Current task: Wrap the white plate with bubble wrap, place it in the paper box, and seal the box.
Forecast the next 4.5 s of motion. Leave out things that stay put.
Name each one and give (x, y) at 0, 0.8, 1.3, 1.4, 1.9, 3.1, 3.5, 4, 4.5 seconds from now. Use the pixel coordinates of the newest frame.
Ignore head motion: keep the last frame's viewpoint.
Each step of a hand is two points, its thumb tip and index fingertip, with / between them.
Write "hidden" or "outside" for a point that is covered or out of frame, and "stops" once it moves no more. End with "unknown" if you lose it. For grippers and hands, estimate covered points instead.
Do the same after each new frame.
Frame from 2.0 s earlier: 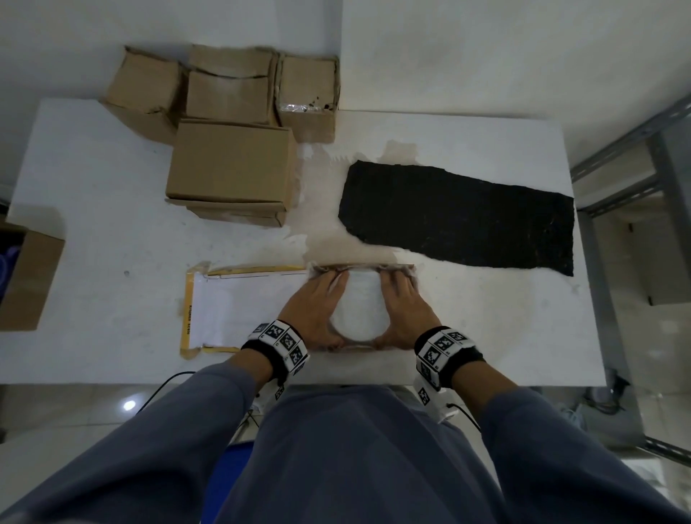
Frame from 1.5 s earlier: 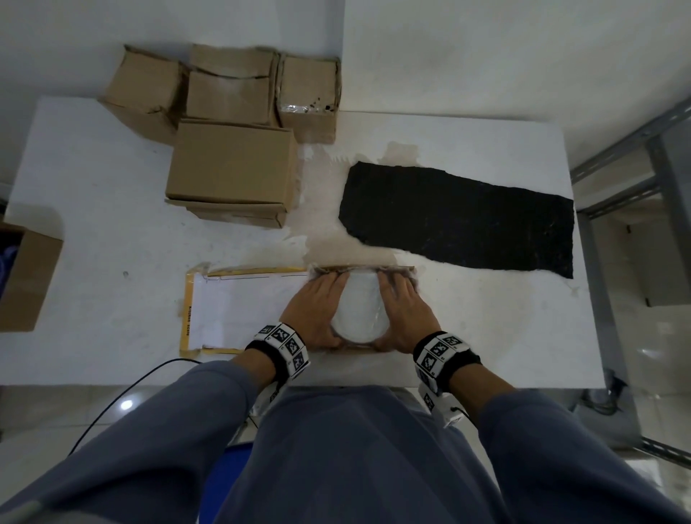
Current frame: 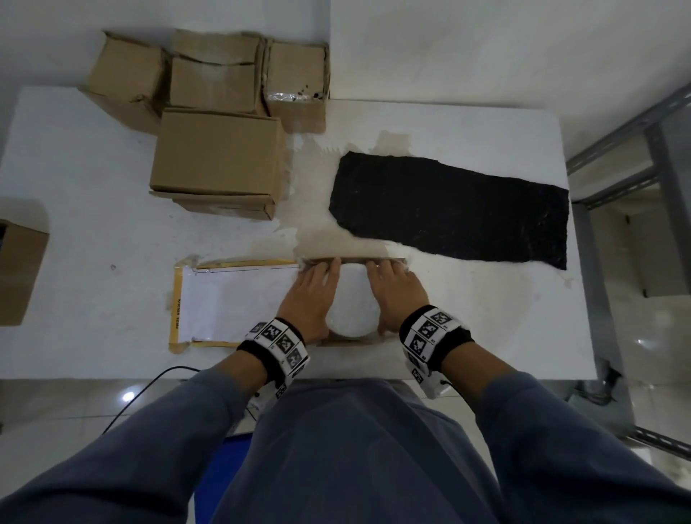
left hand: (338, 329)/(333, 263) (341, 337)/(347, 269) (351, 340)/(353, 268) (350, 343)/(354, 267) (354, 337)/(353, 266) (334, 322)/(330, 272) (341, 305)/(321, 268) (329, 301)/(319, 274) (334, 304)/(315, 270)
right hand: (372, 324)/(371, 267) (358, 335)/(362, 269) (355, 337)/(359, 270) (355, 341)/(358, 271) (352, 331)/(360, 271) (360, 324)/(376, 273) (351, 305)/(391, 264) (346, 301)/(386, 269) (352, 309)/(389, 267)

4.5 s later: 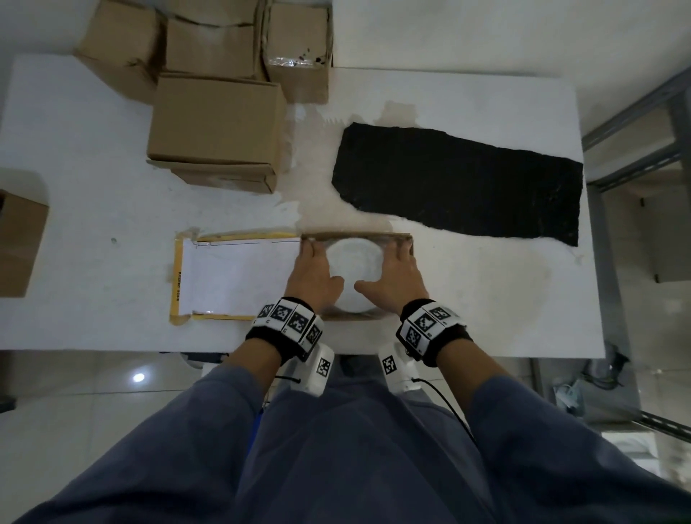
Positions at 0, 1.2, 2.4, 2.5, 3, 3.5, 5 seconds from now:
left hand: (336, 278)/(317, 244) (301, 306)/(328, 246) (311, 308)/(330, 255) (307, 311)/(329, 258) (338, 300)/(337, 267) (339, 316)/(341, 278) (376, 309)/(378, 242)
right hand: (354, 283)/(393, 242) (395, 263)/(383, 233) (390, 307)/(389, 247) (390, 304)/(390, 248) (374, 308)/(388, 246) (370, 311)/(389, 248) (396, 301)/(393, 248)

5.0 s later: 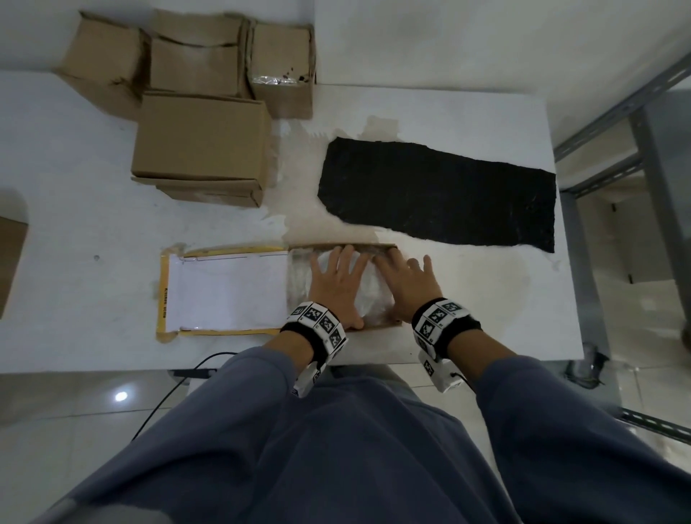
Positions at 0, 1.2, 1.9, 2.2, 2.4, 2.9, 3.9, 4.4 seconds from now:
white plate in bubble wrap: (351, 287) (344, 292) (343, 292) (342, 289) (342, 288) (340, 286) stops
left hand: (364, 319)/(364, 253) (380, 314)/(365, 255) (382, 313)/(366, 254) (384, 312)/(365, 254) (383, 312)/(365, 253) (382, 314)/(365, 253) (321, 287)/(302, 252) (328, 284)/(308, 257)
right hand: (383, 310)/(379, 258) (383, 314)/(381, 257) (390, 291)/(379, 260) (387, 288)/(385, 255) (395, 279)/(388, 269) (395, 282)/(388, 272) (353, 305)/(367, 253) (354, 302)/(368, 257)

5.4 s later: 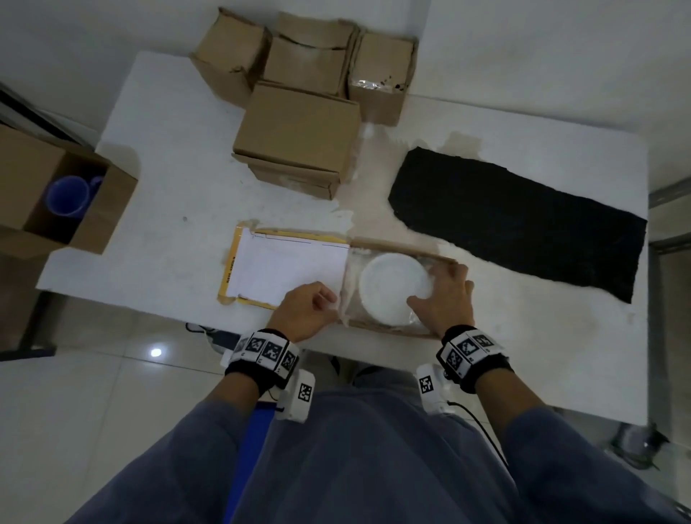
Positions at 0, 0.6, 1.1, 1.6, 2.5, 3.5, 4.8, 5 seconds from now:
flat brown paper box with white-lined lid: (389, 288) (339, 280) (307, 271) (282, 273) (314, 265) (323, 276) (254, 230) (232, 210)
left hand: (336, 314)/(334, 304) (288, 296)/(292, 298) (256, 288)/(261, 282) (220, 278)/(214, 270) (254, 276)/(262, 282) (355, 315)/(332, 324) (208, 240)/(227, 261) (178, 213)/(177, 221)
right hand: (411, 302)/(431, 278) (357, 294)/(381, 268) (329, 282)/(348, 268) (256, 237)/(269, 199) (331, 157)/(300, 199) (377, 265)/(371, 254) (277, 196)/(314, 206) (248, 170)/(286, 177)

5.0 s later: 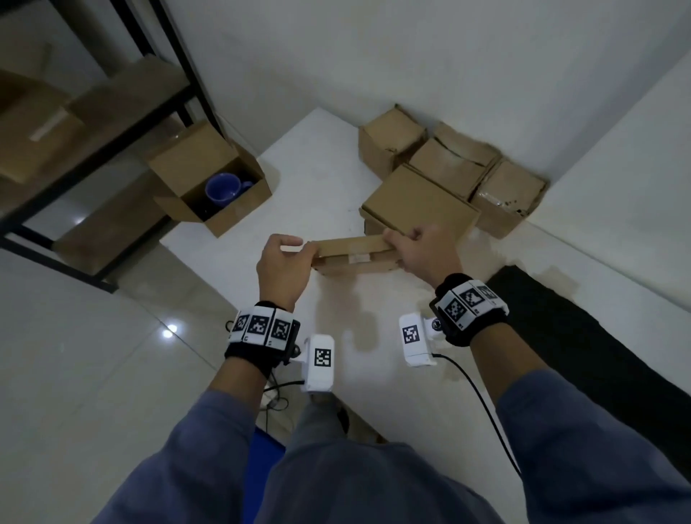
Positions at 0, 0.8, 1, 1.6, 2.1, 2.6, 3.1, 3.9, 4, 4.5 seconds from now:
flat brown paper box with white-lined lid: (354, 255) (348, 224) (351, 221) (350, 217) (350, 216) (350, 219) (350, 221) (351, 218) stops
left hand: (314, 240)/(308, 245) (314, 210)/(315, 194) (316, 207)/(317, 173) (314, 204)/(319, 175) (311, 200)/(316, 170) (313, 209)/(317, 179) (313, 217)/(313, 189) (314, 205)/(317, 175) (314, 204)/(317, 174) (313, 185)/(320, 169)
right hand: (383, 231)/(409, 249) (398, 212)/(401, 230) (397, 209)/(396, 221) (397, 203)/(397, 180) (396, 202)/(398, 187) (394, 203)/(398, 184) (396, 208)/(400, 190) (398, 207)/(398, 194) stops

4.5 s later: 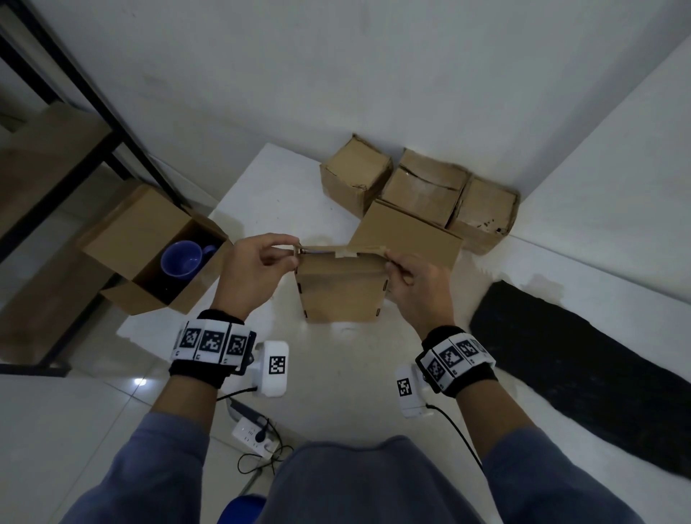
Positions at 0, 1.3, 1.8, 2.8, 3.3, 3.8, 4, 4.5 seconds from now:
flat brown paper box with white-lined lid: (341, 283) (342, 285) (343, 286) (334, 290) (332, 291) (336, 314) (344, 329) (361, 363)
left hand: (295, 259)/(299, 240) (297, 269)/(295, 275) (300, 264)/(317, 253) (299, 272)/(315, 268) (298, 273)/(314, 270) (312, 317)/(310, 302) (310, 325)/(314, 323) (345, 384)/(346, 375)
right hand: (391, 264)/(387, 252) (390, 269)/(388, 268) (389, 270)/(380, 263) (339, 282)/(358, 261) (339, 281)/(356, 262) (346, 316)/(359, 290) (352, 339)/(361, 307) (394, 383)/(389, 357)

